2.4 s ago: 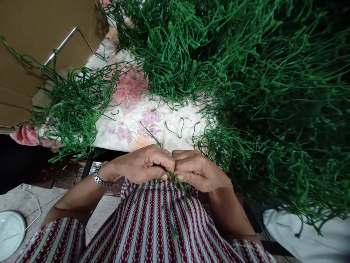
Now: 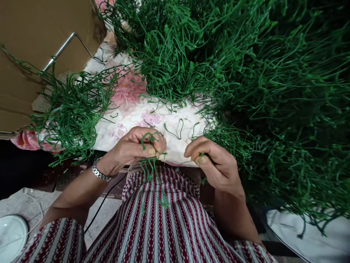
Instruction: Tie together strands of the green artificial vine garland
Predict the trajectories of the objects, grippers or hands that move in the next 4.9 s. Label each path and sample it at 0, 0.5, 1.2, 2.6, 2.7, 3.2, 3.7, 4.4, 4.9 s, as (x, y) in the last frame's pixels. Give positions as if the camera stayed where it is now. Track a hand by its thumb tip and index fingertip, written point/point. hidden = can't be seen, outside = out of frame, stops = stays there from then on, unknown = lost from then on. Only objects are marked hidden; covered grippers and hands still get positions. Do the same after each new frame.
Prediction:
green artificial vine sprig: (152, 155) (160, 151) (167, 155) (167, 153) (164, 149) (165, 149) (165, 160) (161, 153) (161, 155)
left hand: (159, 153)/(157, 154) (163, 148)/(164, 147) (171, 159)/(168, 154) (169, 154)/(162, 157) (168, 147)/(163, 151) (167, 151)/(163, 155) (167, 163)/(156, 168) (164, 148)/(162, 153) (164, 148)/(163, 154)
right hand: (197, 155)/(191, 159) (165, 157)/(162, 147) (168, 159)/(168, 157) (175, 154)/(173, 154) (167, 153)/(168, 149) (169, 154)/(166, 151) (166, 166)/(168, 170) (167, 154)/(163, 154) (163, 161)/(165, 166)

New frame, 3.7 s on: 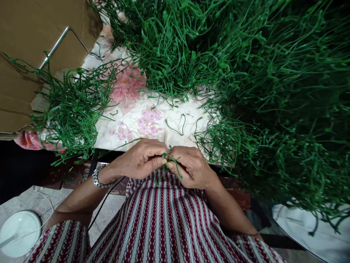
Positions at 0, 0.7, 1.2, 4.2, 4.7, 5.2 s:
green artificial vine sprig: (167, 157) (163, 150) (163, 152) hidden hidden hidden
left hand: (169, 161)/(158, 166) (165, 145)/(164, 150) (166, 145)/(165, 151) unknown
right hand: (168, 163)/(170, 167) (169, 151)/(164, 151) (165, 159)/(167, 163) (236, 132)/(233, 135) (244, 146)/(242, 148) (275, 166)/(280, 158)

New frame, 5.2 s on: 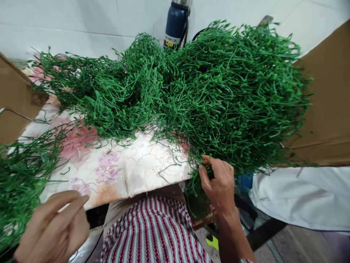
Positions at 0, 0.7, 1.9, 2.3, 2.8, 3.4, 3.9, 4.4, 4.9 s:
small bunch of green vine strands: hidden hidden hidden hidden outside (156, 128) (125, 162) (114, 160) (122, 164)
tangled heap of green vines: (118, 91) (118, 91) (132, 100) (135, 103) (133, 89) (116, 86) (122, 88) stops
right hand: (202, 166)/(201, 159) (145, 134)/(146, 134) (135, 77)/(136, 78) (138, 84)/(136, 83) (135, 89)/(135, 86) (146, 92)/(155, 100) (170, 140)/(165, 137) (197, 171)/(196, 170) (196, 180)/(196, 171)

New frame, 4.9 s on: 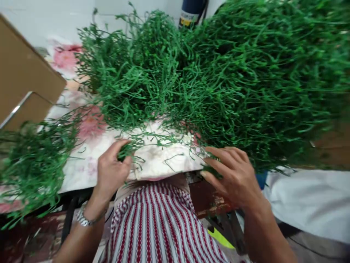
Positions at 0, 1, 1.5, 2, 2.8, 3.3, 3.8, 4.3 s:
green artificial vine sprig: hidden (175, 143) (171, 142) (162, 151) (150, 167) (145, 168) stops
small bunch of green vine strands: (131, 148) (124, 152) (109, 161) stops
left hand: (129, 153)/(130, 140) (119, 159)/(127, 143) (134, 163)/(126, 141) (152, 156)/(154, 161) (146, 169)/(145, 172) (151, 172)/(150, 173) (148, 178)/(141, 184) (150, 190)/(145, 194)
right hand: (204, 170)/(205, 162) (179, 136)/(174, 136) (167, 136)/(170, 131) (164, 160)/(165, 144) (156, 171)/(153, 164) (155, 174)/(152, 171) (155, 176)/(152, 176) (152, 188)/(153, 192)

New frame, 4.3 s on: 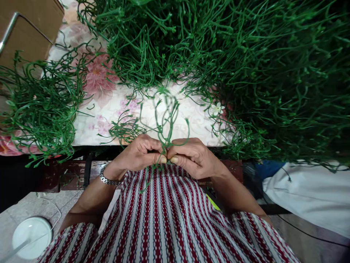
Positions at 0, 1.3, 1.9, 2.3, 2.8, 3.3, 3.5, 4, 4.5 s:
green artificial vine sprig: (165, 139) (165, 145) (169, 138) (167, 140) (153, 132) (150, 130) (154, 132) (148, 135) (159, 136)
left hand: (167, 161)/(161, 163) (164, 169)/(159, 170) (164, 150)/(156, 157) (164, 164)/(161, 168) (166, 143)/(163, 142) (164, 138)/(161, 137) (167, 145)/(164, 138) (165, 148)/(162, 147) (168, 152)/(157, 154)
right hand: (171, 159)/(171, 163) (169, 162)/(173, 167) (166, 152)/(167, 152) (174, 156)/(172, 166) (207, 127)/(195, 125) (164, 147)/(161, 141) (167, 146)/(165, 142) (165, 152)/(161, 141) (171, 150)/(166, 151)

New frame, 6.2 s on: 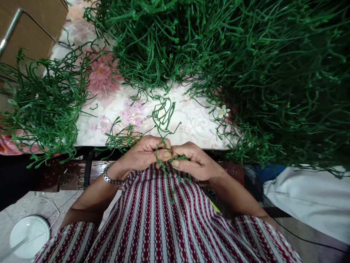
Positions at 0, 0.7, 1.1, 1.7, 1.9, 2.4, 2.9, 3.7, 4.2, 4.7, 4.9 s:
green artificial vine sprig: (163, 139) (154, 134) (149, 128) (153, 129) (153, 131) (158, 126) (175, 135) (188, 126) (194, 136) (229, 91) (198, 122)
left hand: (175, 156)/(164, 163) (172, 146)/(164, 153) (175, 143)/(165, 151) (171, 137)/(163, 149) (172, 139)/(164, 151) (173, 146)/(171, 152) (176, 157)/(175, 162) (180, 136)/(175, 143) (180, 131)/(192, 138) unknown
right hand: (172, 164)/(178, 169) (176, 149)/(175, 150) (166, 156)/(168, 159) (170, 160)/(167, 164) (170, 162)/(170, 167) (210, 148)/(201, 154) (181, 150)/(181, 149) (216, 133)/(213, 128) (203, 137)/(200, 131) (230, 90)/(232, 83) (208, 123)/(208, 120)

